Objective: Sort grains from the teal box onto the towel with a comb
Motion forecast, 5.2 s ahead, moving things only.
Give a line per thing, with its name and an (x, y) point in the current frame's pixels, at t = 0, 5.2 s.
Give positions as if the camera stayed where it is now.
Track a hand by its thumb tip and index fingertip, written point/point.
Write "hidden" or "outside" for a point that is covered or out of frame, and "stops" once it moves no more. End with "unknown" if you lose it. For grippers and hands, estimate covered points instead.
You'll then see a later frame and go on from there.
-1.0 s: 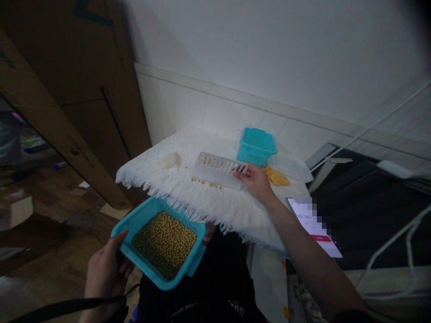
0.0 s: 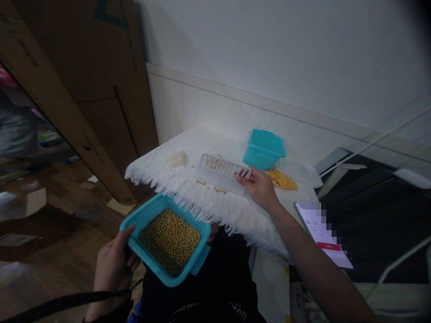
gray slotted plastic comb: (223, 173) (233, 201)
right hand: (231, 176)/(236, 178) (248, 207)/(245, 209)

